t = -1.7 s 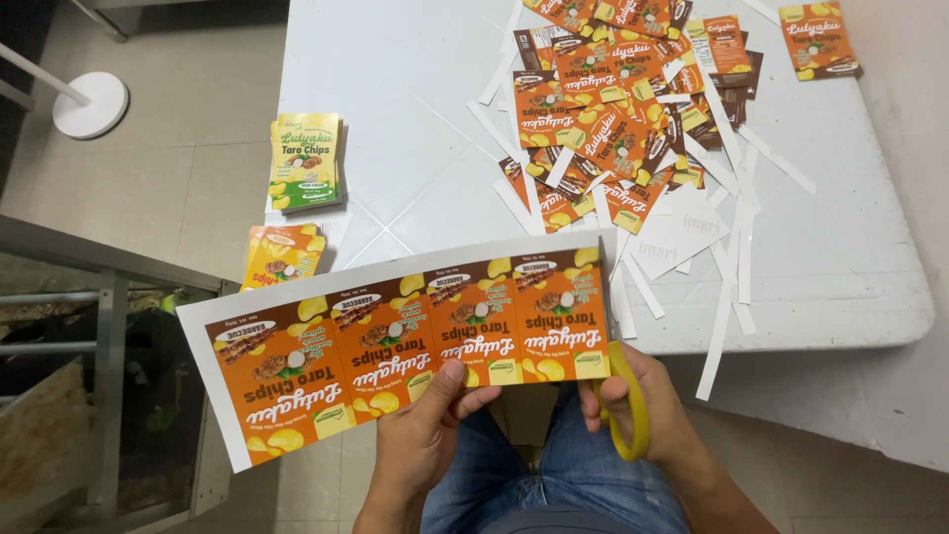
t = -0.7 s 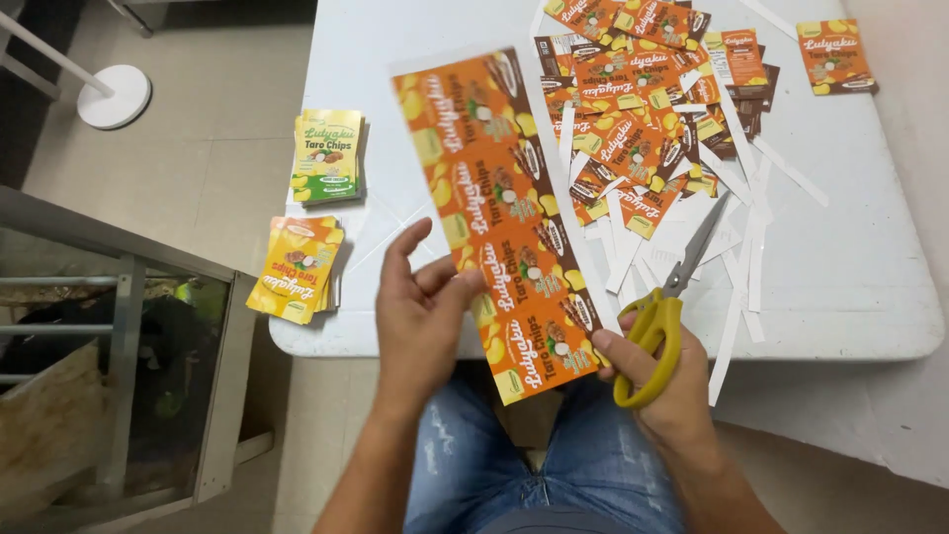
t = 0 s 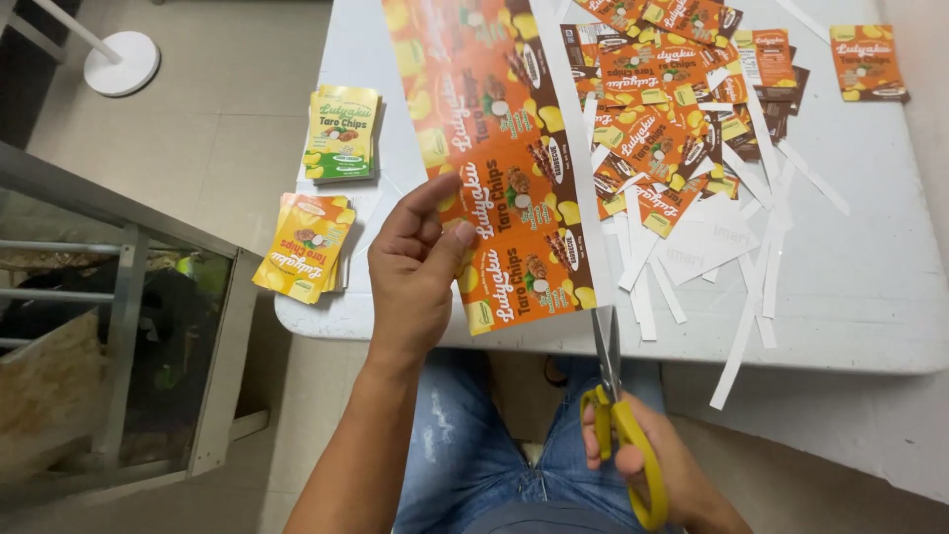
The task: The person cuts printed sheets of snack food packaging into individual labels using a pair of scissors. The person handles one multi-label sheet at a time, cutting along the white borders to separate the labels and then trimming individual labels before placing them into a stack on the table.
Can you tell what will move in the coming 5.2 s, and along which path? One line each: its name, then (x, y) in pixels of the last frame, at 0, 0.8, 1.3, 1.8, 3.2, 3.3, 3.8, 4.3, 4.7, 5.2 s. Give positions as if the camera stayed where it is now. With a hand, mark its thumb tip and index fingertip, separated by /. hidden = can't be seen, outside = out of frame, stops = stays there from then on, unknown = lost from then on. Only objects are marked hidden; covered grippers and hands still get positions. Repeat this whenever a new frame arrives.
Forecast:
orange multi-label printed sheet: (497, 148) (514, 171) (519, 182) (516, 176) (524, 190) (531, 191) (509, 186) (523, 208) (521, 206) (542, 231)
left hand: (467, 225)/(454, 180) (481, 240)/(468, 195) (484, 242)/(472, 198) (484, 244)/(472, 200) (486, 247)/(472, 203) (494, 263)/(464, 197) (496, 241)/(478, 187) (507, 254)/(493, 204) (506, 255)/(492, 205) (520, 276)/(511, 228)
right hand: (636, 461)/(581, 426) (629, 438)/(580, 411) (632, 440)/(581, 414) (628, 438)/(580, 413) (590, 430)/(593, 424) (597, 438)/(596, 426) (615, 449)/(603, 434) (613, 446)/(597, 431) (609, 441)/(600, 431) (625, 443)/(596, 429)

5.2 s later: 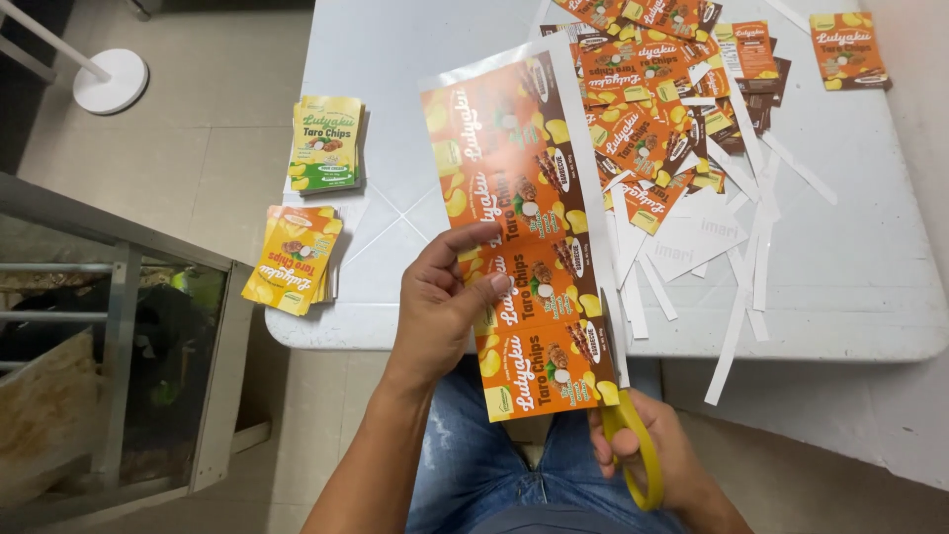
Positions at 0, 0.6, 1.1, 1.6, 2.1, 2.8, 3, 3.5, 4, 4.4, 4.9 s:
orange multi-label printed sheet: (526, 233) (525, 234) (535, 255) (537, 258) (550, 281) (557, 298) (556, 297) (554, 308) (554, 305) (552, 304) (562, 343)
left hand: (507, 279)/(496, 231) (507, 280)/(496, 231) (514, 298)/(504, 248) (519, 300)/(508, 250) (531, 316)/(524, 271) (532, 315)/(458, 223) (523, 272)/(522, 240) (527, 296)/(525, 262) (530, 298)/(525, 262) (531, 298)/(525, 260) (539, 323)/(535, 281)
right hand: (620, 441)/(593, 428) (604, 437)/(597, 429) (620, 440)/(590, 423) (604, 431)/(612, 436) (602, 433)/(587, 402) (601, 450)/(588, 399) (587, 435)/(583, 405) (591, 450)/(588, 409) (590, 438)/(584, 402) (589, 441)/(580, 399) (594, 420)/(586, 405)

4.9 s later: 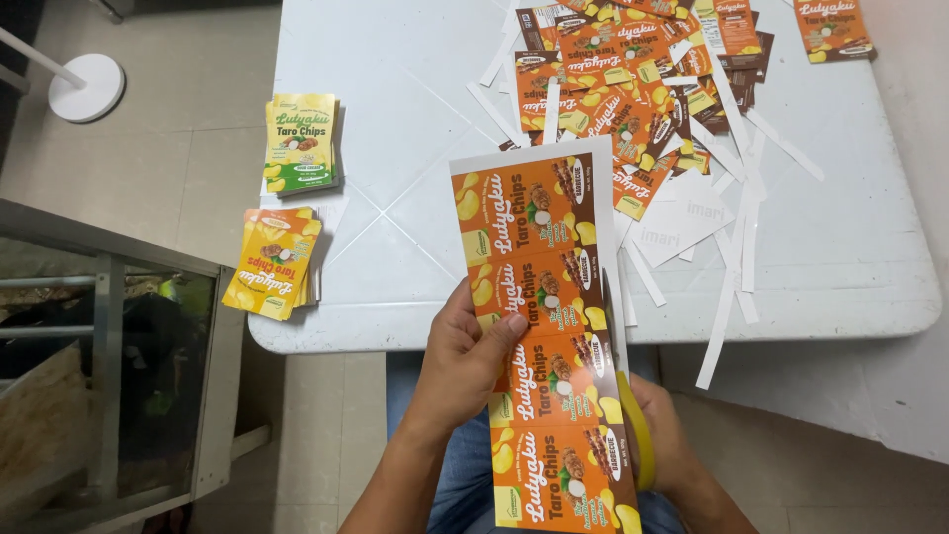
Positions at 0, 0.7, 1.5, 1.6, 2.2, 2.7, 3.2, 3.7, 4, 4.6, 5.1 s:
yellow-handled scissors: (624, 383) (626, 385) (631, 378) (631, 378) (631, 377) (631, 375) (633, 376) (635, 371) (636, 364) (640, 357) (637, 326)
orange multi-label printed sheet: (546, 335) (546, 336) (556, 363) (555, 362) (560, 367) (562, 393) (563, 394) (570, 412) (568, 413) (569, 419) (562, 397)
left hand: (521, 316)/(517, 273) (524, 319)/(520, 279) (537, 344)/(535, 300) (537, 344)/(535, 300) (522, 306)/(533, 282) (537, 331)/(543, 316) (539, 333)/(545, 318) (544, 346)/(552, 331) (544, 348)/(551, 329) (548, 351)/(556, 340) (538, 331)/(547, 321)
right hand: (585, 410)/(576, 395) (581, 418)/(572, 393) (586, 420)/(580, 387) (583, 418)/(582, 388) (585, 419)/(583, 391) (598, 396)/(583, 387) (589, 415)/(581, 383) (598, 392)/(587, 371) (595, 389)/(584, 369) (595, 386)/(585, 361) (586, 373)/(577, 342)

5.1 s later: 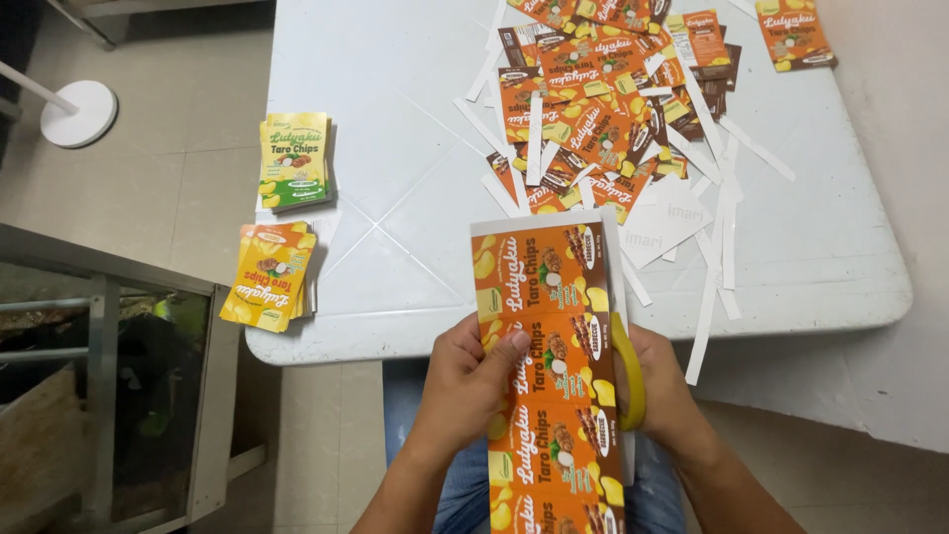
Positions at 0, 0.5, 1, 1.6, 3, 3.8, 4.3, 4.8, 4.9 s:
yellow-handled scissors: (620, 326) (658, 56) (643, 67) (775, 69) (599, 328) stops
orange multi-label printed sheet: (550, 398) (467, 272) (472, 142) (409, 164) (402, 244) (397, 250) (394, 253) stops
long white paper strip: (621, 349) (655, 137) (616, 247) (704, 310) stops
left hand: (525, 334)/(534, 324) (459, 248)/(446, 212) (535, 251)/(528, 239) (458, 215)/(466, 223) (450, 275)/(462, 295) (446, 280)/(460, 290) (446, 284)/(458, 293) (447, 286)/(461, 303) (449, 286)/(460, 308)
right hand: (573, 373)/(564, 344) (603, 89)/(645, 109) (566, 160)/(588, 114) (750, 117)/(755, 102) (608, 365)/(564, 352) stops

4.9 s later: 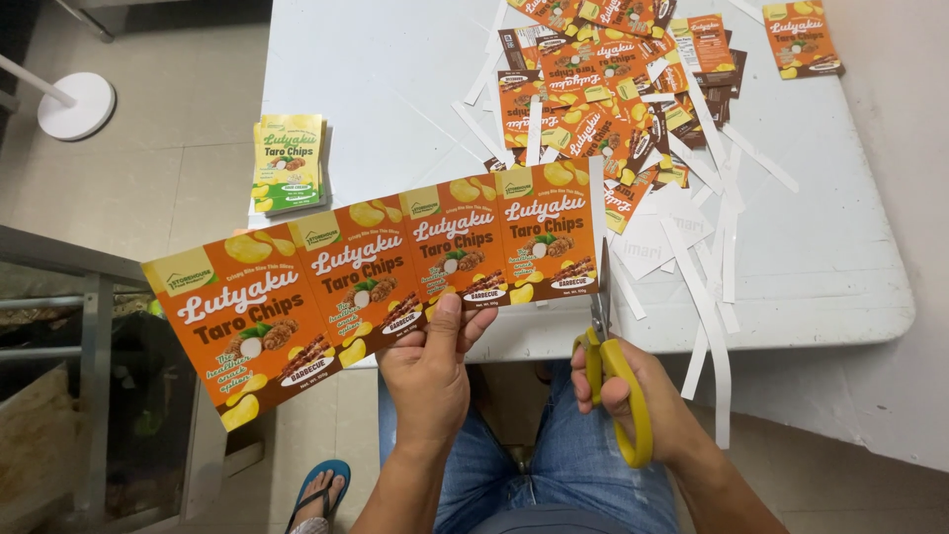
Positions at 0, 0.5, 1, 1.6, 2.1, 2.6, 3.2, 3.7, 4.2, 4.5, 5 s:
yellow-handled scissors: (607, 349) (605, 347) (605, 346) (606, 347) (620, 344) (629, 342) (630, 330) (604, 344) (563, 357) stops
orange multi-label printed sheet: (396, 270) (395, 272) (394, 273) (396, 273) (412, 296) (419, 296) (422, 305) (389, 253) (446, 253) (446, 259) (448, 262)
short white paper strip: hidden hidden hidden hidden hidden (649, 255) (643, 259) (625, 189) stops
left hand: (453, 300)/(465, 323) (451, 305)/(466, 322) (451, 304)/(466, 321) (453, 307)/(463, 315) (469, 324)/(480, 335) (473, 327)/(479, 326) (473, 339)/(485, 343) (443, 287)/(451, 312) (490, 286)/(510, 305) (494, 291)/(513, 313) (493, 296)/(515, 311)
right hand: (619, 392)/(571, 370) (614, 393)/(571, 372) (596, 389)/(578, 374) (590, 390)/(582, 378) (613, 385)/(587, 371) (625, 383)/(589, 371) (600, 376)/(597, 348) (633, 379)/(569, 379) (574, 399)/(533, 385) stops

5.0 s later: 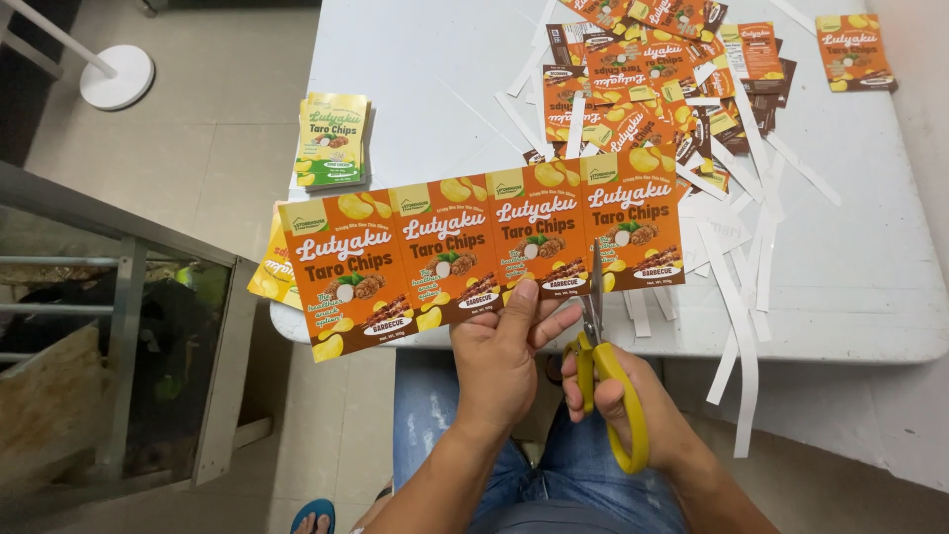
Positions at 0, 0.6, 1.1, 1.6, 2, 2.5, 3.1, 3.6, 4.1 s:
yellow-handled scissors: (599, 350) (592, 348) (593, 347) (603, 342) (602, 341) (610, 332) (629, 287) (619, 355) (590, 354)
orange multi-label printed sheet: (488, 246) (484, 249) (485, 252) (500, 276) (500, 275) (505, 289) (476, 292) (490, 216) (521, 235)
single orange taro chips label: hidden hidden hidden (650, 246) (647, 245) (654, 257) (652, 78) stops
left hand: (531, 282)/(550, 299) (527, 287)/(547, 295) (528, 287)/(547, 297) (542, 308)/(562, 327) (541, 309)/(557, 321) (549, 321)/(584, 348) (552, 328)/(561, 323) (471, 278)/(481, 266) (503, 289)/(530, 303)
right hand: (612, 391)/(561, 376) (593, 388)/(565, 379) (572, 381)/(569, 379) (601, 380)/(572, 373) (584, 377)/(573, 373) (600, 370)/(567, 362) (572, 326)/(591, 332) (636, 408)/(576, 377) (603, 404)/(558, 377)

